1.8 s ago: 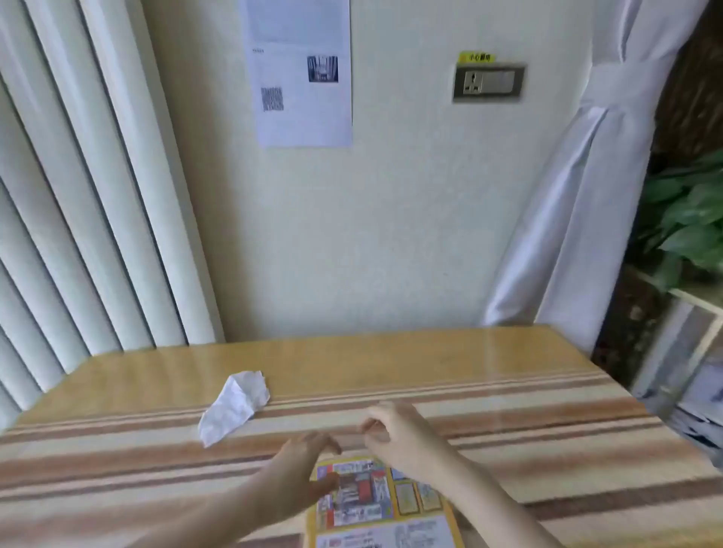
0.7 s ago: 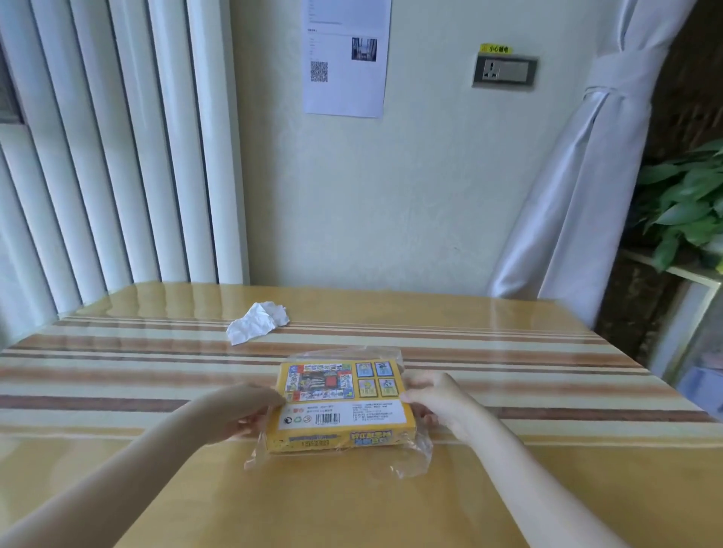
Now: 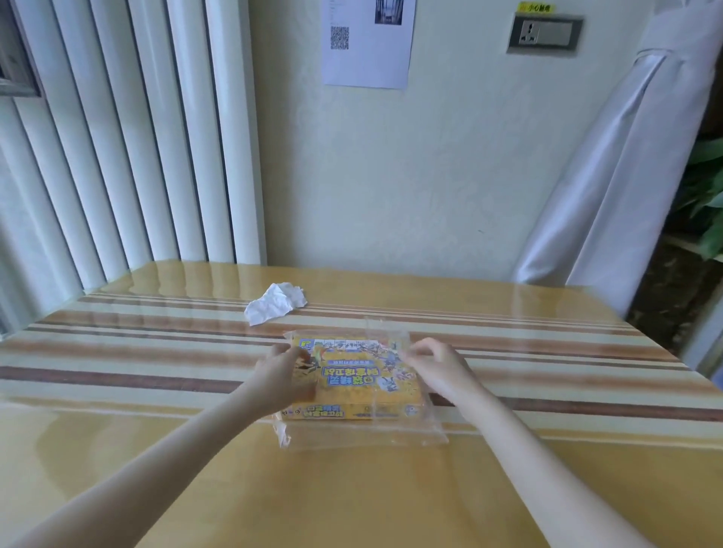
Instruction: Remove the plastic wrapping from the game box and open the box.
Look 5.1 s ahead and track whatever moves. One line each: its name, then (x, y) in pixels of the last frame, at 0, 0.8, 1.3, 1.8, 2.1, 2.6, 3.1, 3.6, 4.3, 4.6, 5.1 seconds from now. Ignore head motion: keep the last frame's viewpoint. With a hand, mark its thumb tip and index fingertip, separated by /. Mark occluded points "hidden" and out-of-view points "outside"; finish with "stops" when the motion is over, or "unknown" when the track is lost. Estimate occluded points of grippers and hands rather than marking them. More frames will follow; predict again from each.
yellow game box: (352, 379) (354, 377) (350, 376) (342, 381) (337, 386) (351, 318) (364, 290) (335, 317) (314, 364) (293, 363) (294, 377)
clear plastic wrapping bag: (357, 384) (386, 375) (368, 384) (358, 389) (357, 391) (353, 335) (202, 254) (210, 290) stops
left hand: (314, 383)/(311, 359) (354, 405)/(361, 367) (270, 365)/(265, 370) (291, 365)/(282, 383) (284, 367)/(276, 381) (264, 331)/(264, 332) (187, 302)/(186, 294) (223, 304)/(223, 306) (312, 370)/(284, 301) (356, 355)/(343, 270) (356, 370)/(351, 286)
right hand: (394, 349)/(404, 355) (486, 387)/(504, 368) (444, 369)/(435, 351) (440, 361)/(434, 353) (417, 381)/(409, 373) (391, 316)/(390, 289) (396, 290)/(400, 285) (366, 315)/(377, 298) (350, 332)/(352, 336) (325, 305)/(319, 314) (356, 326)/(342, 339)

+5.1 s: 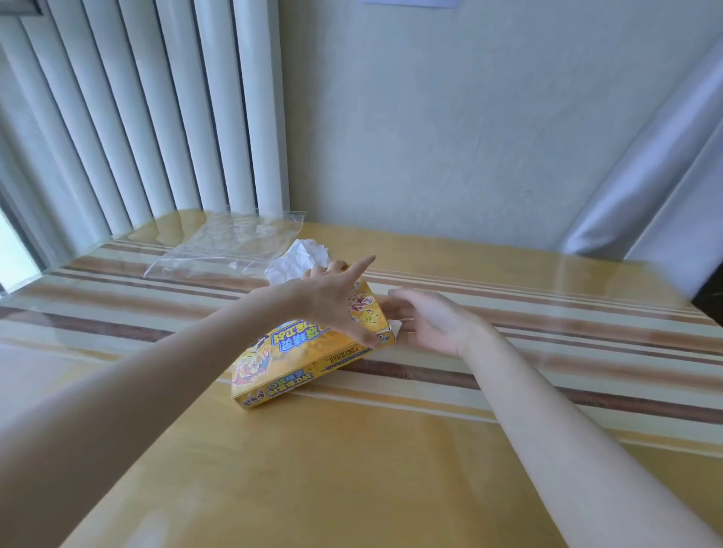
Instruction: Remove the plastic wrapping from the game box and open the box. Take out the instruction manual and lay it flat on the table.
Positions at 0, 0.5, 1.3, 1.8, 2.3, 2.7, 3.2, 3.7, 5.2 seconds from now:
yellow game box: (311, 345) (319, 354) (304, 350) (308, 371) (305, 368) (285, 374) (273, 362) (196, 357) (176, 346)
colorful paper game board: hidden hidden hidden hidden hidden (395, 330) (387, 316) (421, 295) (432, 285)
clear plastic tray with game pieces: hidden hidden hidden hidden hidden (408, 369) (407, 358) (406, 323) (384, 345)
left hand: (378, 345)/(378, 250) (383, 382)/(402, 270) (372, 383)/(390, 267) (377, 412)/(400, 290) (375, 402)/(385, 288) (359, 394)/(366, 288) (347, 383)/(352, 279) (282, 371)/(290, 274) (388, 309)/(382, 292)
right hand: (380, 296)/(365, 309) (379, 321)/(374, 325) (377, 315)/(370, 328) (374, 342)/(379, 351) (369, 341)/(367, 341) (400, 305)/(391, 321) (384, 314)/(404, 291) (440, 301)/(450, 295) (464, 294)/(470, 295)

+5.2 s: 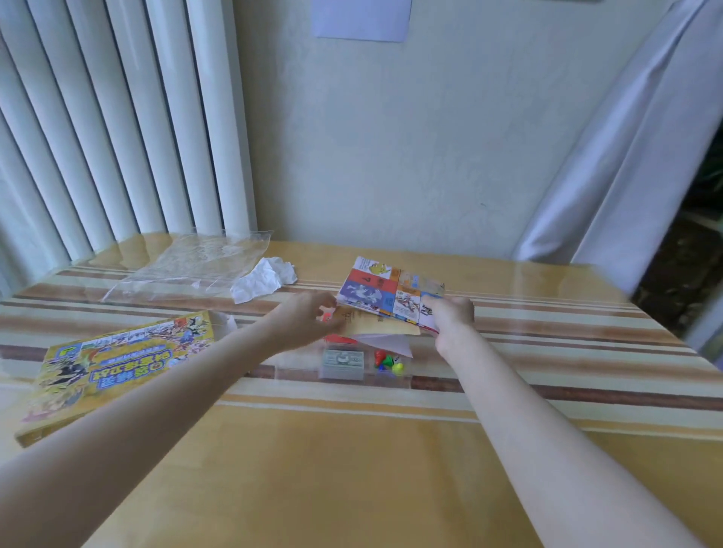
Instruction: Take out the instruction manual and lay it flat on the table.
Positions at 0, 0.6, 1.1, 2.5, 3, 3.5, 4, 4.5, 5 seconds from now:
colorful paper game board: (390, 294) (370, 276) (273, 266) (62, 306) (92, 319) (173, 275) (321, 301) (373, 300) (376, 300)
pale yellow instruction manual: (378, 328) (364, 331) (233, 300) (104, 343) stops
clear plastic tray with game pieces: (348, 359) (348, 359) (348, 359) (348, 359) (348, 359) (416, 359) (543, 362) stops
stack of red cards: (342, 338) (342, 338) (342, 338) (342, 338) (342, 338) (342, 338) (342, 338) (511, 338) (512, 335)
left hand: (345, 318)/(341, 303) (355, 302)/(341, 285) (225, 287)/(236, 279) (141, 346)/(150, 299) (160, 318)/(160, 311) (218, 291)/(240, 287) (352, 316)/(368, 320) (399, 320)/(416, 326) (402, 322)/(421, 326)
right hand: (419, 301)/(425, 302) (398, 288)/(392, 288) (305, 269)/(298, 273) (200, 314)/(179, 311) (267, 360)/(282, 345) (364, 351)/(355, 334) (466, 334)/(457, 315) (524, 353)/(512, 342) (502, 325)/(516, 330)

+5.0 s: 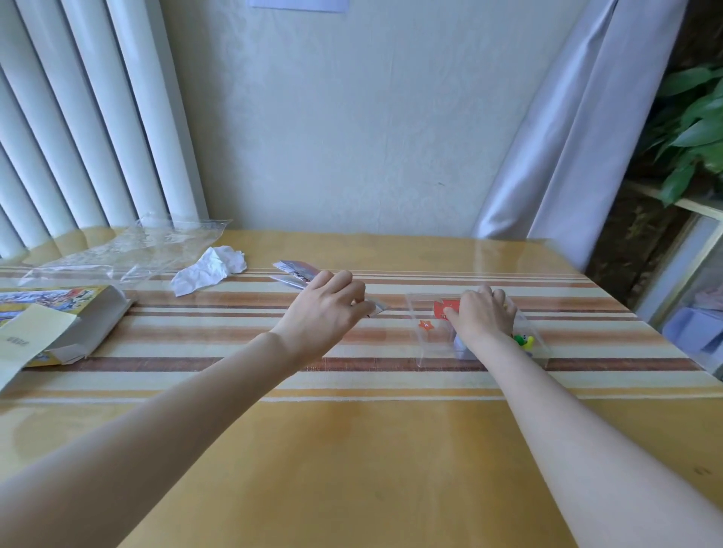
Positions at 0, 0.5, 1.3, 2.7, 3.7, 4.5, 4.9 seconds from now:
colorful paper game board: (314, 282) (322, 255) (279, 214) (277, 249) (332, 206) (255, 161) (261, 342)
clear plastic tray with game pieces: (477, 331) (427, 326) stops
left hand: (343, 304)/(362, 306) (297, 286)/(325, 284) (226, 195)/(235, 179) (252, 204)/(280, 211) (287, 217)/(290, 257) (122, 229)/(110, 225) unknown
right hand: (450, 302)/(465, 306) (328, 257)/(332, 269) (296, 148)/(320, 134) (238, 228)/(258, 227) (342, 192)/(343, 189) (385, 164)/(390, 149) (357, 295)/(335, 287)

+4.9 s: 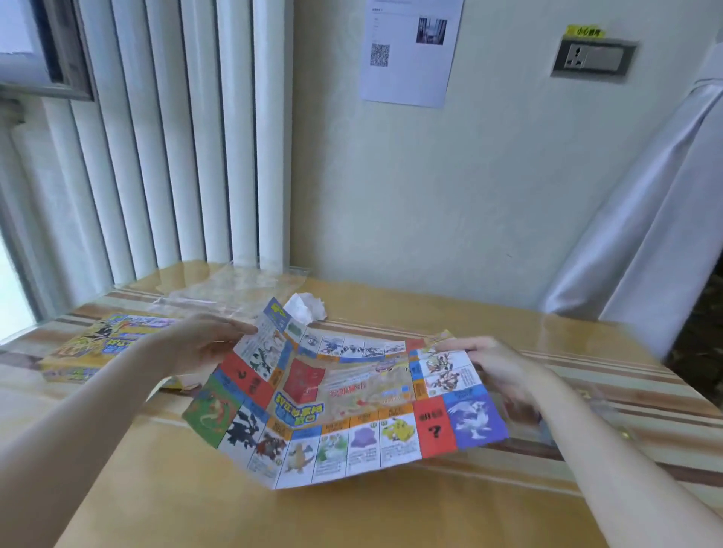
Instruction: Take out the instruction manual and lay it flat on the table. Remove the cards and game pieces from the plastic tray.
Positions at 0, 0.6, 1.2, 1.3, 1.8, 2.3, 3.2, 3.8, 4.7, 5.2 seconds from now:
colorful paper game board: (345, 393) (346, 409) (346, 412) (346, 415) (356, 418) (362, 397) (350, 386) stops
crumpled white tissue: (304, 307) (304, 307) (304, 307) (304, 307) (304, 307) (304, 307) (298, 261) (254, 289) stops
stack of red cards: (541, 393) (541, 393) (541, 393) (541, 393) (541, 393) (541, 393) (541, 393) (541, 393) (541, 393) (556, 386)
right hand: (449, 363)/(431, 353) (447, 391)/(441, 396) (476, 395)/(442, 405) (471, 398)/(443, 410) (408, 422)/(413, 377) (402, 416)/(411, 377) (290, 275)/(294, 270) (266, 281)/(269, 296) (533, 377)/(547, 383) (534, 381)/(569, 388)

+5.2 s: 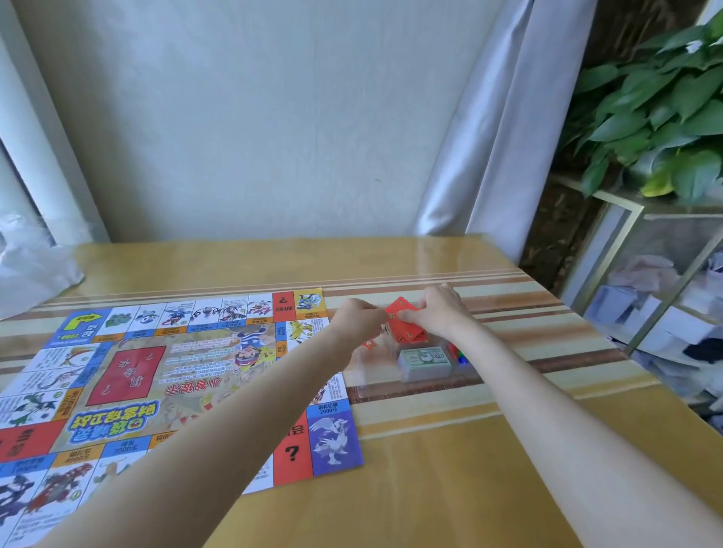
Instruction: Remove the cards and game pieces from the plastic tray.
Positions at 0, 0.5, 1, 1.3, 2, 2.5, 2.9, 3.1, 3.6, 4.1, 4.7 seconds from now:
stack of red cards: (403, 320) (413, 328) (408, 325) (411, 322) (412, 290) (386, 291) (389, 285) (378, 293) (359, 321) (358, 314) (323, 341)
left hand: (377, 322)/(382, 329) (403, 310)/(398, 325) (395, 289)/(376, 309) (398, 305)/(400, 313) (406, 293)/(403, 294) (374, 259)/(398, 281) (381, 256)/(395, 272) (370, 260)/(381, 275) (357, 283)/(380, 306) (365, 285)/(383, 298) (327, 313)/(331, 325)
right hand: (394, 315)/(425, 315) (415, 316)/(430, 325) (411, 317)/(434, 327) (411, 316)/(421, 319) (412, 291)/(415, 268) (386, 288)/(391, 264) (386, 287)/(375, 281) (378, 288)/(393, 264) (342, 348)/(361, 305) (343, 338)/(360, 301) (422, 381)/(408, 340)

